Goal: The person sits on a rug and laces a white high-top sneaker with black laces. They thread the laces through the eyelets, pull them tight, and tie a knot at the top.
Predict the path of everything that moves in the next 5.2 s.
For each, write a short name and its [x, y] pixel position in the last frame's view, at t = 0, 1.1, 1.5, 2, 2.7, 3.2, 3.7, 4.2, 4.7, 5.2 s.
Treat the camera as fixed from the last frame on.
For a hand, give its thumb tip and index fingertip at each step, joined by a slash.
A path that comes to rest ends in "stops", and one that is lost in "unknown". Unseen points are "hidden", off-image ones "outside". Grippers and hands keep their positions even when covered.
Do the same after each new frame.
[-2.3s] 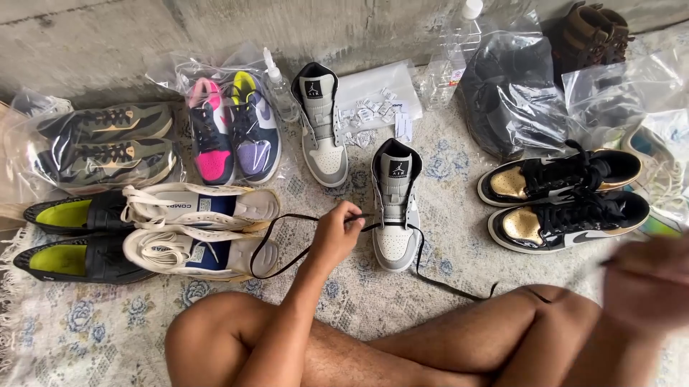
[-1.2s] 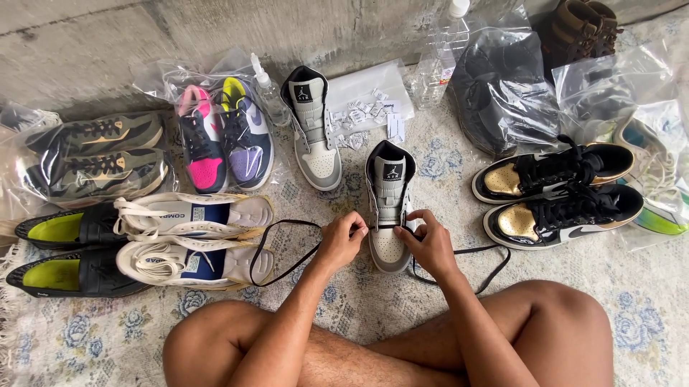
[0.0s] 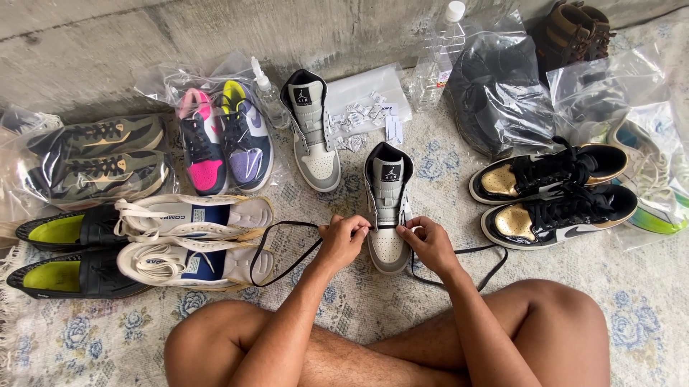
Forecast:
black shoelace: [385, 227] [392, 235] [349, 196] [362, 215] [372, 218] stops
left hand: [366, 232]/[369, 231] [400, 242]/[400, 222] [392, 234]/[398, 228] [384, 215]/[394, 216] [342, 201]/[355, 203] [317, 192]/[330, 191] [298, 187]/[310, 187] stops
right hand: [398, 229]/[403, 231] [403, 242]/[404, 255] [330, 206]/[339, 197] [405, 243]/[397, 228] [414, 243]/[412, 239] [419, 231]/[415, 238] [420, 232]/[416, 237] [429, 241]/[428, 249] [442, 245]/[440, 251] [448, 243]/[453, 250]

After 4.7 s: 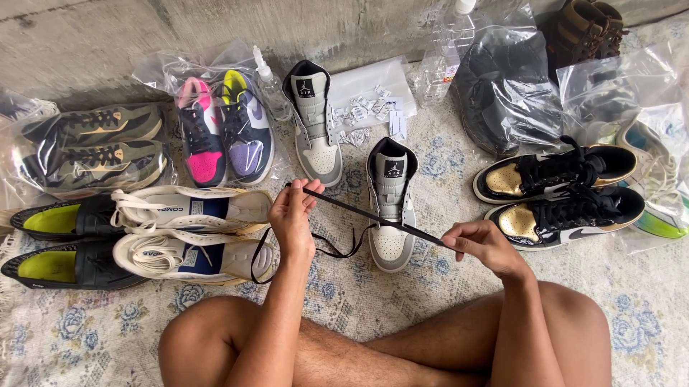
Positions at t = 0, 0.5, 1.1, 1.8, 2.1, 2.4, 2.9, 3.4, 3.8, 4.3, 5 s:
black shoelace: [372, 217] [376, 216] [375, 217] [371, 220] [378, 220] [386, 225] [379, 217] [387, 220] stops
left hand: [294, 180]/[306, 179] [296, 180]/[307, 180] [294, 180]/[304, 179] [320, 185]/[330, 184] [387, 218]/[391, 215] [381, 211]/[387, 208] [327, 193]/[329, 193] [335, 196]/[333, 186] [318, 199]/[316, 184] [299, 190]/[298, 178] [295, 188]/[292, 178]
right hand: [446, 244]/[443, 249] [452, 242]/[457, 249] [454, 246]/[454, 253] [428, 235]/[432, 221] [380, 237]/[382, 225] [387, 242]/[392, 247] [429, 242]/[430, 258] [486, 240]/[500, 264] [484, 246]/[496, 273] [489, 243]/[495, 274] [486, 236]/[491, 267]

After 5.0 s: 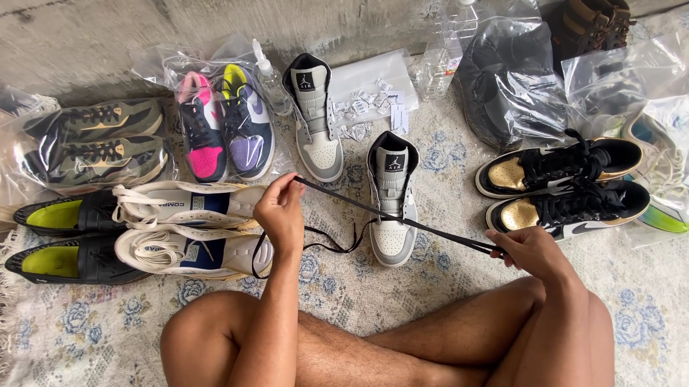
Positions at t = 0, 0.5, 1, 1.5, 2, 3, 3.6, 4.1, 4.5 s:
left hand: [294, 184]/[291, 174] [281, 178]/[277, 172] [311, 183]/[310, 173] [379, 212]/[386, 207] [366, 207]/[375, 202] [372, 212]/[370, 207] [371, 211]/[369, 208] [364, 217]/[370, 210] [367, 217]/[374, 209]
right hand: [487, 232]/[492, 262] [474, 246]/[477, 263] [458, 243]/[464, 248] [382, 240]/[380, 223] [396, 238]/[390, 244] [398, 236]/[392, 229] [397, 226]/[389, 213] stops

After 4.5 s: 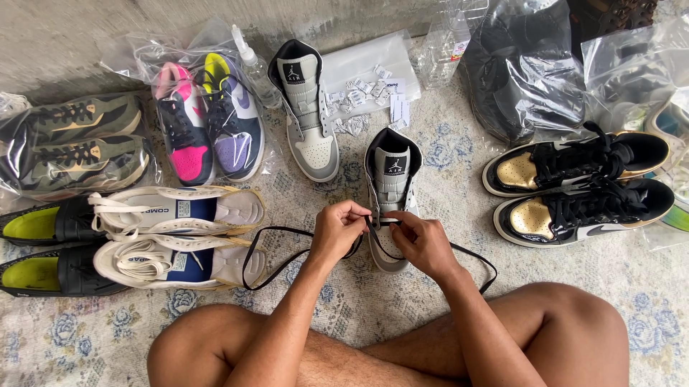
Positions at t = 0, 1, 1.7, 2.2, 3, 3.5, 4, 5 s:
left hand: [363, 222]/[370, 214] [377, 217]/[371, 210] [376, 217]/[371, 212] [371, 227]/[372, 220] [368, 227]/[372, 220] [380, 215]/[370, 212] [377, 214]/[372, 212] [345, 209]/[347, 203]
right hand: [395, 231]/[387, 218] [387, 226]/[382, 212] [390, 224]/[385, 215] [394, 224]/[392, 218] [392, 222]/[383, 212] [389, 224]/[384, 217] [394, 220]/[392, 217] [412, 217]/[416, 215]

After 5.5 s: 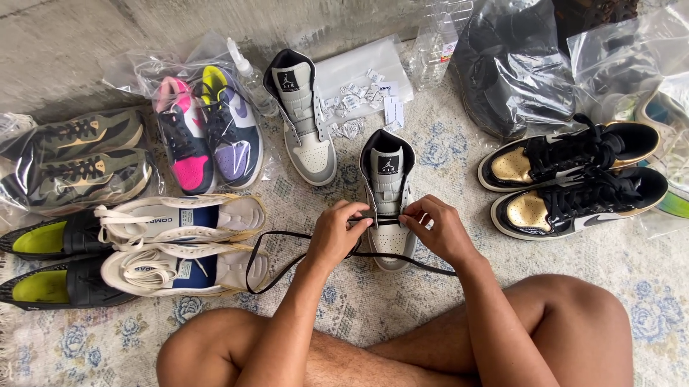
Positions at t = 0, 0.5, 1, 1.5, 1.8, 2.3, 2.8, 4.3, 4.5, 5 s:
black shoelace: [377, 224] [374, 223] [355, 223] [360, 226] [360, 223] [365, 224] [361, 217] [365, 222] stops
left hand: [368, 224]/[368, 210] [359, 215]/[363, 227] [315, 196]/[308, 191] [362, 273]/[367, 270] [364, 272]/[364, 274] [373, 300]/[361, 298] [313, 209]/[310, 201] [387, 227]/[380, 219] [390, 225]/[379, 220] [381, 223]/[374, 223]
right hand: [402, 219]/[407, 215] [407, 216]/[409, 216] [406, 216]/[409, 217] [414, 240]/[419, 225] [414, 252]/[420, 231] [421, 248]/[428, 228] [415, 234]/[418, 218] [405, 220]/[406, 222] [405, 220]/[406, 222] [418, 218]/[419, 221]

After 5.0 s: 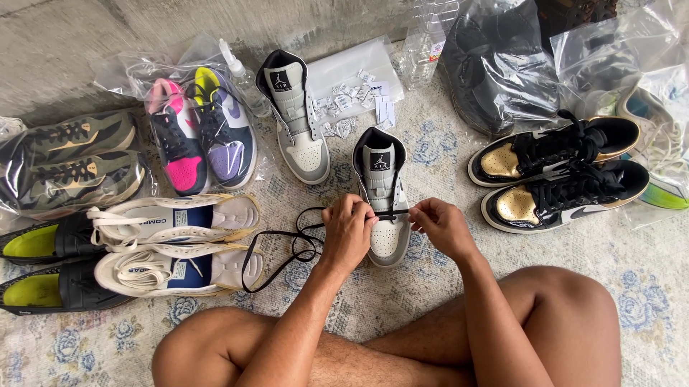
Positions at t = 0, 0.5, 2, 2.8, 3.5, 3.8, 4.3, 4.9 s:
left hand: [376, 219]/[369, 220] [371, 215]/[366, 214] [378, 223]/[373, 224] [365, 218]/[362, 215] [366, 218]/[361, 217] [366, 219]/[363, 220] [367, 219]/[364, 220] [362, 216]/[359, 213]
right hand: [411, 213]/[412, 217] [425, 211]/[431, 201] [404, 214]/[409, 215] [395, 217]/[403, 215] stops

